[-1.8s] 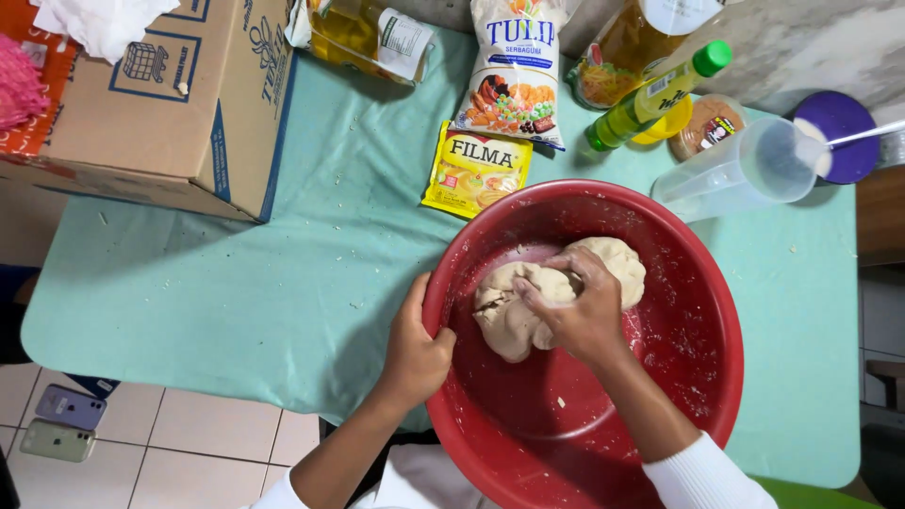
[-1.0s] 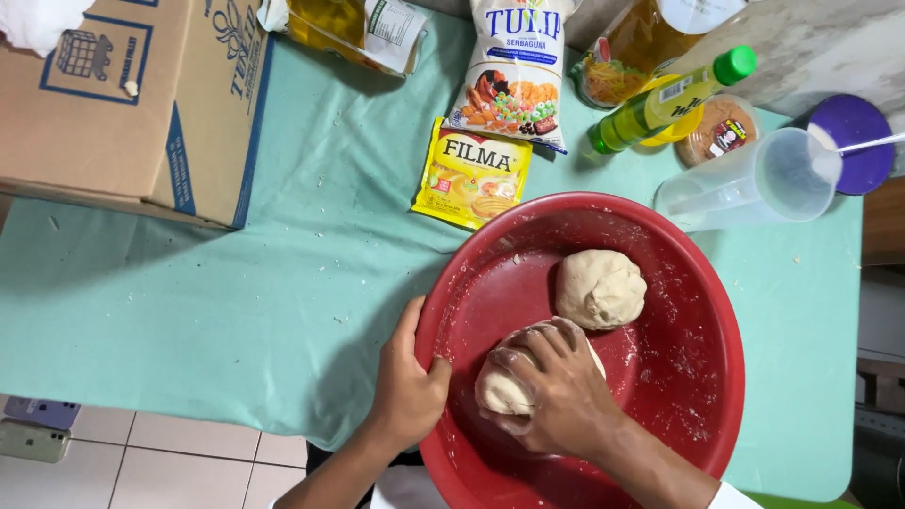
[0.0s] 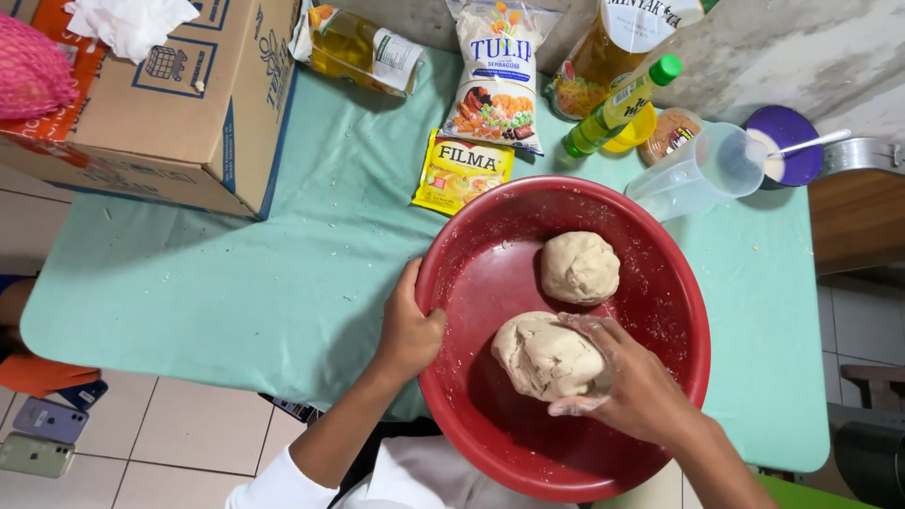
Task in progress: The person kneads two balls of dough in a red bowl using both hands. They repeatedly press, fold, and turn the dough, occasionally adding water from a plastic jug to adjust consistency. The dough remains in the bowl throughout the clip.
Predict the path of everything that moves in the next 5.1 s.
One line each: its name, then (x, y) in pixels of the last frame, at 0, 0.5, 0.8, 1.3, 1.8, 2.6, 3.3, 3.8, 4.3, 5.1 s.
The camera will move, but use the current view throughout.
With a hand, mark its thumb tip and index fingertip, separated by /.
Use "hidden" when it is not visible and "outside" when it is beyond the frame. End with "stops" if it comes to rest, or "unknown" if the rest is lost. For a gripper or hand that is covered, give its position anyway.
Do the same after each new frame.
large lumpy piece of dough: (549, 356) (519, 351) (497, 338) (520, 314) (536, 354) (539, 336) (536, 339) (537, 337) (534, 338) (545, 339)
left hand: (437, 310)/(445, 262) (435, 306)/(438, 265) (435, 304)/(443, 265) (438, 309)/(434, 256) (554, 362)/(522, 297) (552, 359)/(536, 283) (522, 335)/(532, 287) (541, 356)/(529, 286) (517, 333)/(533, 288) (534, 327)/(518, 277)
right hand: (555, 406)/(568, 308) (519, 412)/(509, 336) (488, 377)/(484, 323) (504, 310)/(531, 274) (553, 396)/(560, 336) (539, 369)/(559, 298) (544, 349)/(556, 313) (533, 339)/(561, 305) (545, 350)/(555, 315) (659, 190)/(669, 192)

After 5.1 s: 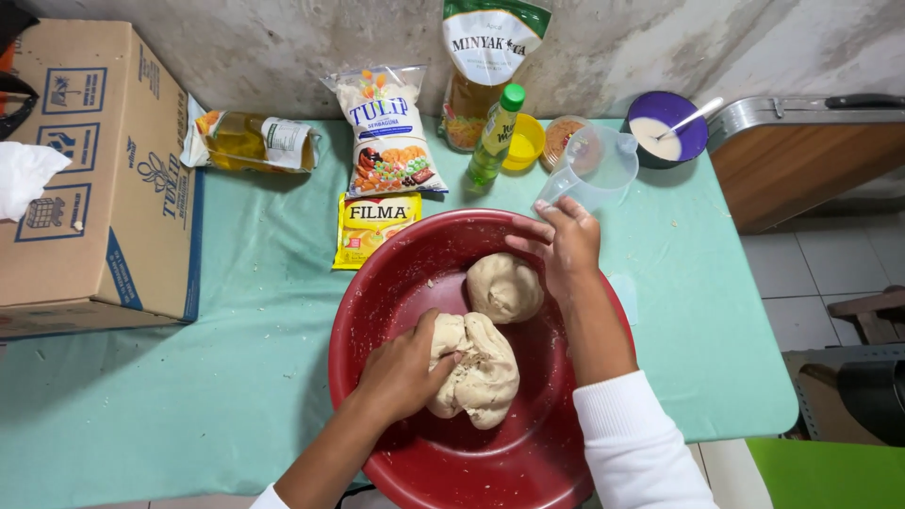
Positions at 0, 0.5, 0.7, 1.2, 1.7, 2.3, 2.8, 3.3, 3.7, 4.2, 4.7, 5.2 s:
clear plastic jug: (588, 173) (585, 176) (625, 165) (576, 366) (546, 348) (541, 334) (538, 329) (537, 327) (540, 328) (694, 237) (629, 217) (614, 228)
left hand: (456, 360)/(436, 313) (457, 356)/(436, 318) (457, 356)/(435, 314) (447, 341)/(430, 310) stops
right hand: (539, 204)/(558, 201) (604, 177)/(598, 204) (649, 193)/(646, 224) (620, 344)/(646, 353) (553, 329)/(595, 347) (526, 331)/(571, 340) (519, 331)/(563, 337) (521, 329)/(562, 336) (535, 330)/(577, 332) (779, 235)/(777, 226) (673, 232)/(672, 244) (653, 244)/(667, 256)

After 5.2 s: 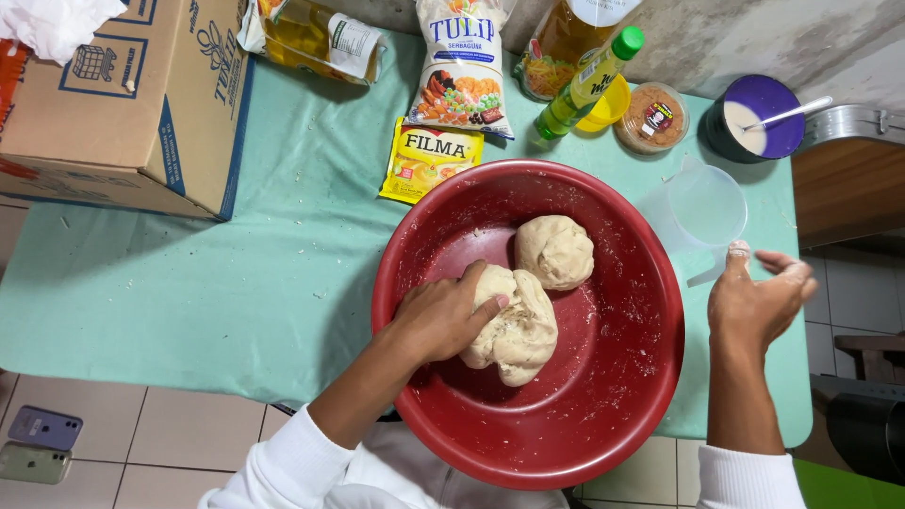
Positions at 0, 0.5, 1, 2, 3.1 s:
left hand: (503, 299)/(484, 268) (501, 319)/(490, 269) (489, 308)/(506, 271) (484, 334)/(510, 282) (514, 371)/(492, 274)
right hand: (738, 243)/(748, 258) (512, 329)/(531, 294) (538, 342)/(538, 303) (554, 365)/(529, 349) (543, 341)/(513, 293)

